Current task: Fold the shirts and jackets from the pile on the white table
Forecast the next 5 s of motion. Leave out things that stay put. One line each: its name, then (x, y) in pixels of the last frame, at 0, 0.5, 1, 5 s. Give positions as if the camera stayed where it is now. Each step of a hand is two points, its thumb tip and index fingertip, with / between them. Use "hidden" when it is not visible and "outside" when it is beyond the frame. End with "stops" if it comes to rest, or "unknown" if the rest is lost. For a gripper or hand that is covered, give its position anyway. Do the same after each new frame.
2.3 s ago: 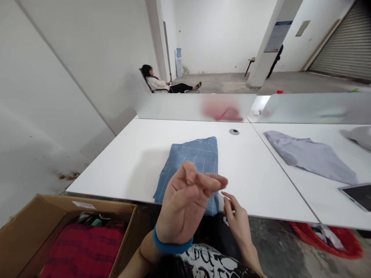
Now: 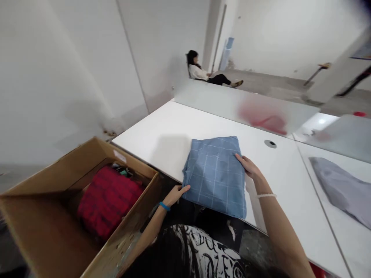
folded blue checked shirt: (216, 175) (137, 180) (89, 212) (142, 172)
lavender striped button-up shirt: (345, 190) hidden hidden (227, 149)
right hand: (235, 155)/(234, 158) (167, 128)/(168, 122) (108, 182)/(107, 179) (267, 166)/(265, 159)

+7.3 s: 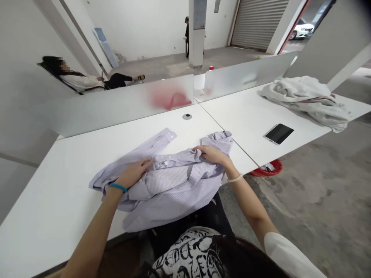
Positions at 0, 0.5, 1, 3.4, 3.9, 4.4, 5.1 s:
lavender striped button-up shirt: (168, 184) (160, 179) (157, 175) (162, 185) (186, 214) (181, 204) (174, 186)
left hand: (144, 167)/(151, 164) (91, 177)/(90, 172) (108, 135)/(93, 117) (131, 233)/(134, 229) unknown
right hand: (201, 153)/(192, 147) (192, 133)/(182, 132) (178, 114)/(173, 103) (188, 217)/(186, 204) (235, 201)/(230, 196) (210, 162)/(208, 163) (175, 144)/(177, 142)

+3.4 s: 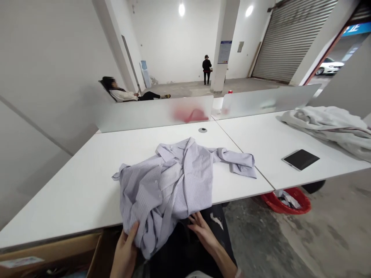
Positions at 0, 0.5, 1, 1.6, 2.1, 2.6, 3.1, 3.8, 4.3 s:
lavender striped button-up shirt: (171, 185) (189, 218) (186, 203) (182, 188) (181, 173) (181, 183) (182, 181) (181, 184) (180, 184)
right hand: (191, 225)/(190, 212) (243, 214)/(239, 210) (221, 169)/(218, 171) (189, 148)/(192, 147) (183, 109)/(187, 114) (186, 169)/(180, 162) (177, 206)/(172, 195) (161, 219)/(157, 221) (172, 225)/(173, 221)

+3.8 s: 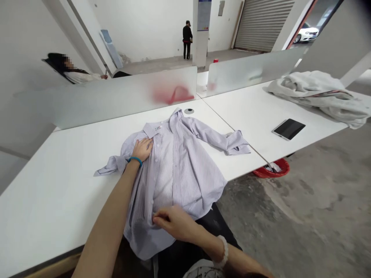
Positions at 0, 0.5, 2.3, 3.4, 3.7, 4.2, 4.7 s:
lavender striped button-up shirt: (171, 176) (170, 176) (167, 180) (163, 178) (158, 177) (151, 175) (157, 171)
left hand: (151, 143)/(152, 139) (148, 142)/(150, 138) (155, 133)/(157, 133) (165, 139)/(160, 131) (156, 142)/(151, 134) (154, 142)/(145, 133) (145, 134)/(150, 128)
right hand: (151, 223)/(147, 226) (165, 226)/(166, 219) (188, 218)/(181, 222) unknown

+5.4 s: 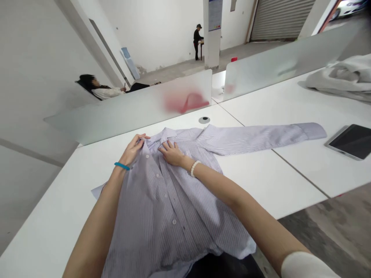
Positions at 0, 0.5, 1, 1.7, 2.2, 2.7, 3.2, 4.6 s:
lavender striped button-up shirt: (171, 201) (174, 198) (171, 193) (175, 191) (177, 194) (175, 193) (173, 194) (172, 195)
left hand: (143, 140)/(149, 138) (160, 145)/(161, 145) (159, 144)/(159, 143) (158, 144)/(161, 142) (164, 147)/(165, 144) (156, 141)/(155, 139) (158, 143)/(157, 143) (155, 166)/(149, 158)
right hand: (163, 154)/(159, 148) (167, 168)/(164, 166) (167, 227)/(167, 239) (200, 220)/(195, 204) (218, 220)/(211, 206) (237, 240)/(224, 227) outside (249, 226)/(234, 209)

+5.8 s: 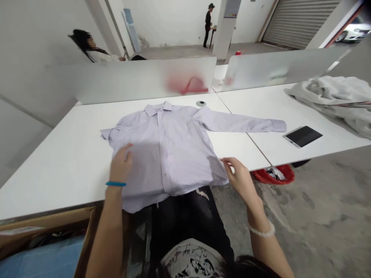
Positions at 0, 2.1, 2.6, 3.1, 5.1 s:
lavender striped button-up shirt: (163, 151) (166, 158) (165, 157) (166, 158) (163, 152)
right hand: (224, 164)/(219, 162) (158, 119)/(157, 114) (158, 120)/(158, 115) (159, 120)/(159, 115) (158, 114)/(158, 108)

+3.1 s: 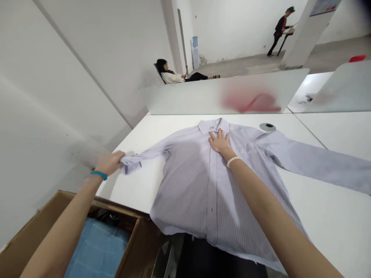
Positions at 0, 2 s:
left hand: (117, 156)/(117, 155) (103, 87)/(101, 80)
right hand: (210, 138)/(211, 132) (210, 131)/(212, 124)

